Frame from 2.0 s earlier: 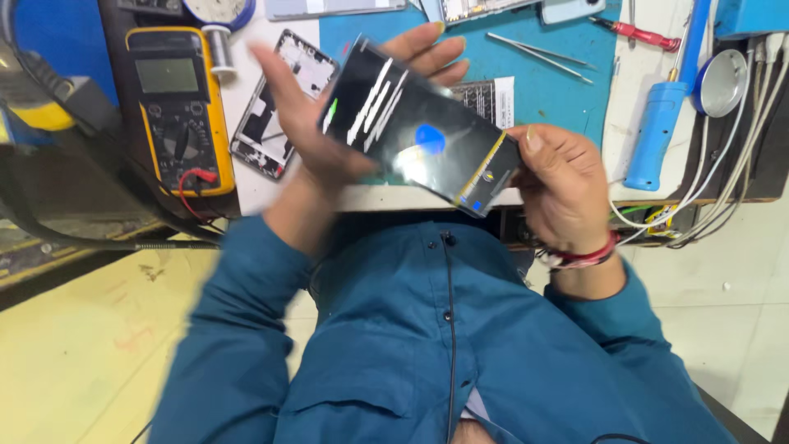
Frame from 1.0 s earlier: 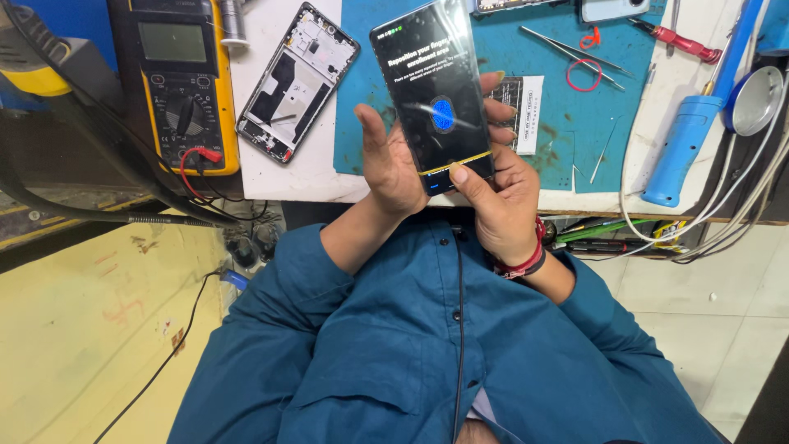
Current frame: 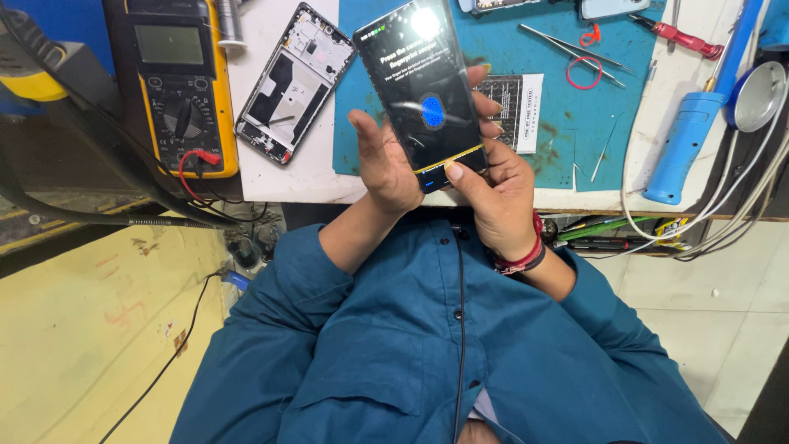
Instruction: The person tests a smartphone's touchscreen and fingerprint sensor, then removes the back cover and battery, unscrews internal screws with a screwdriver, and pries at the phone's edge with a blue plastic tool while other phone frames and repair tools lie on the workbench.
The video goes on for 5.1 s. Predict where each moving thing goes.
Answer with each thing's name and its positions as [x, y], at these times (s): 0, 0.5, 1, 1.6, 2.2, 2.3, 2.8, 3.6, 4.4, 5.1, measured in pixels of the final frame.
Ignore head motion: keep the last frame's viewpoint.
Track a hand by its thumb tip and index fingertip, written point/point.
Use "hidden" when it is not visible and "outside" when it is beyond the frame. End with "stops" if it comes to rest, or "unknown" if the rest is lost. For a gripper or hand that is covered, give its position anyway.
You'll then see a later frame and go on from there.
smartphone with yellow rubber band: [424, 96] [425, 93] [427, 95] [425, 97] [427, 96] [428, 95] [429, 93] [443, 96] stops
left hand: [343, 118]/[462, 76] [343, 116]/[463, 74] [349, 118]/[466, 67] [351, 123]/[461, 74] [354, 122]/[467, 79] [354, 119]/[466, 74] [359, 120]/[470, 73] [363, 108]/[484, 80] [367, 116]/[487, 88] [367, 116]/[489, 90]

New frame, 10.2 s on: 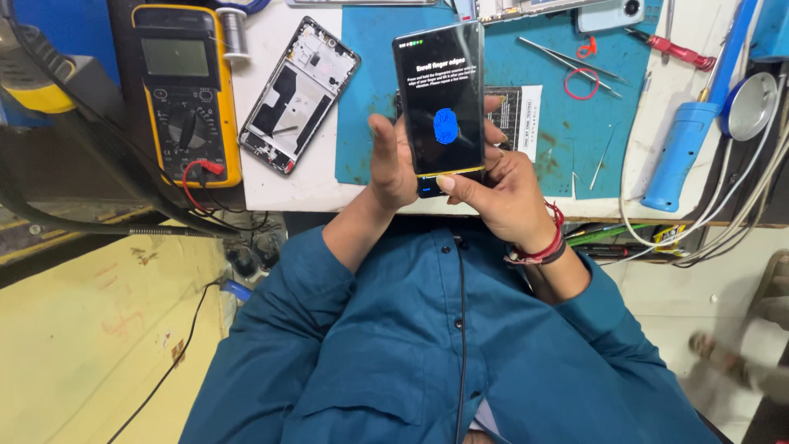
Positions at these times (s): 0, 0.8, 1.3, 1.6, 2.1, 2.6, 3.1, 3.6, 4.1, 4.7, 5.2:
left hand: [363, 121]/[479, 95] [359, 119]/[481, 95] [361, 118]/[482, 95] [362, 119]/[481, 94] [362, 119]/[479, 90] [362, 123]/[482, 97] [350, 132]/[465, 84] [342, 127]/[466, 86] [343, 130]/[465, 86] [336, 121]/[466, 84] [339, 121]/[463, 87]
right hand: [445, 181]/[440, 164] [451, 178]/[442, 160] [446, 179]/[441, 164] [447, 180]/[443, 167] [448, 187]/[441, 163] [448, 183]/[441, 163] [447, 180]/[449, 173] [480, 164]/[460, 172] [477, 178]/[459, 165] [487, 169]/[461, 162] [471, 176]/[458, 164]

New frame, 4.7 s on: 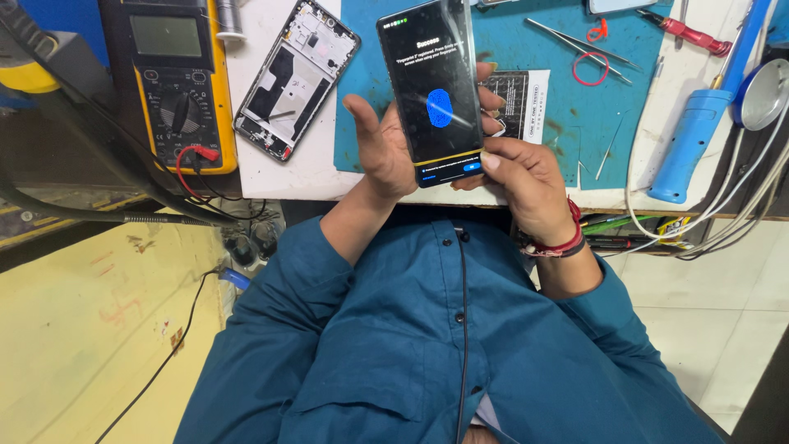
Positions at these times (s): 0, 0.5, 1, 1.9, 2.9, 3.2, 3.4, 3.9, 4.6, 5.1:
left hand: [335, 105]/[471, 68] [338, 105]/[467, 70] [334, 103]/[467, 69] [346, 99]/[474, 82] [336, 96]/[474, 89] [336, 96]/[474, 91] [336, 96]/[474, 89] [338, 97]/[468, 79] [343, 104]/[463, 72] [346, 106]/[465, 72]
right hand: [490, 157]/[463, 150] [474, 164]/[460, 152] [493, 150]/[465, 144] [498, 153]/[468, 144] [501, 156]/[469, 143] [501, 157]/[468, 145] [499, 156]/[468, 147] [493, 152]/[458, 154] [449, 172]/[446, 158] [449, 172]/[447, 158]

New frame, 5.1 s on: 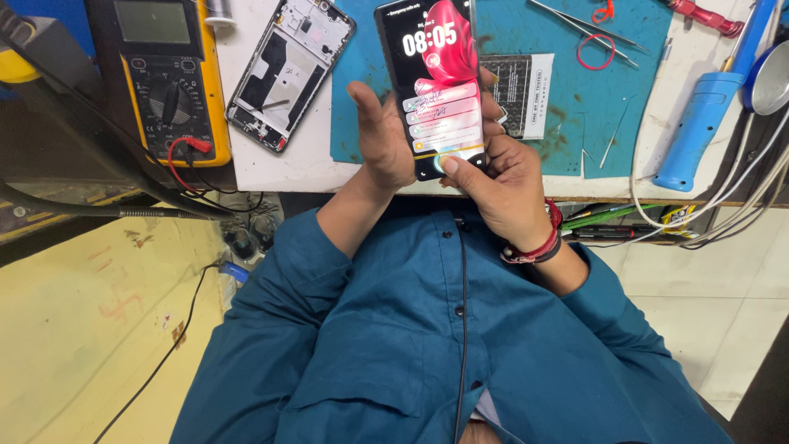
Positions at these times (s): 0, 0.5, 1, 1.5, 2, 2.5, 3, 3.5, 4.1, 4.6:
left hand: [343, 95]/[465, 59] [344, 95]/[464, 60] [335, 95]/[466, 66] [346, 108]/[463, 63] [347, 108]/[466, 65] [345, 110]/[464, 59] [346, 110]/[462, 65] [345, 109]/[462, 63] [340, 110]/[465, 64] [346, 112]/[468, 65]
right hand: [449, 163]/[447, 149] [451, 162]/[448, 150] [468, 155]/[455, 150] [455, 158]/[456, 152] [455, 158]/[456, 152] [457, 157]/[458, 150] [457, 158]/[458, 151] [458, 158]/[460, 152] [464, 156]/[460, 143] [458, 159]/[461, 144]

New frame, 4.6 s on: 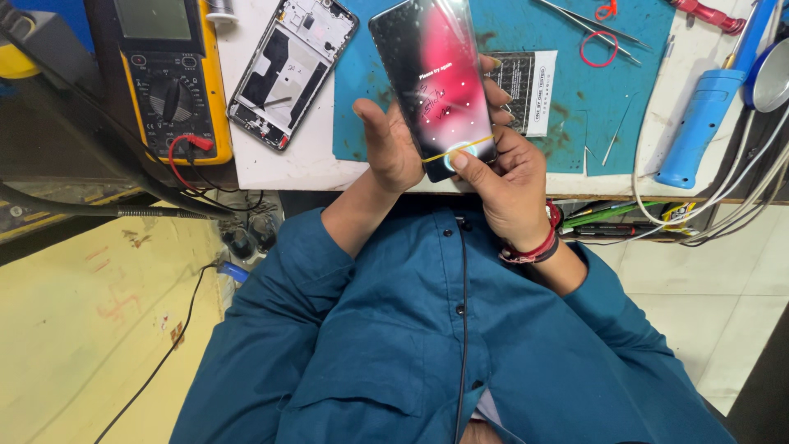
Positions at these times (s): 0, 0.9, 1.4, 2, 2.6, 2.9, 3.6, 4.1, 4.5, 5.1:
smartphone with yellow rubber band: [434, 85] [432, 85] [432, 85] [429, 85] [441, 89] [443, 88] [465, 96] [462, 94] [477, 137] [534, 165]
left hand: [347, 109]/[471, 61] [346, 107]/[473, 66] [347, 111]/[471, 65] [342, 104]/[468, 58] [353, 101]/[479, 63] [353, 95]/[484, 68] [372, 89]/[488, 79] [378, 83]/[486, 67] [413, 110]/[507, 113] [462, 211]/[488, 157]
right hand: [459, 156]/[463, 142] [462, 155]/[463, 136] [462, 156]/[463, 139] [475, 156]/[463, 141] [460, 160]/[458, 137] [484, 154]/[484, 134] [472, 192]/[505, 87] [488, 176]/[505, 111] [533, 126]/[547, 66] [609, 144]/[619, 120]

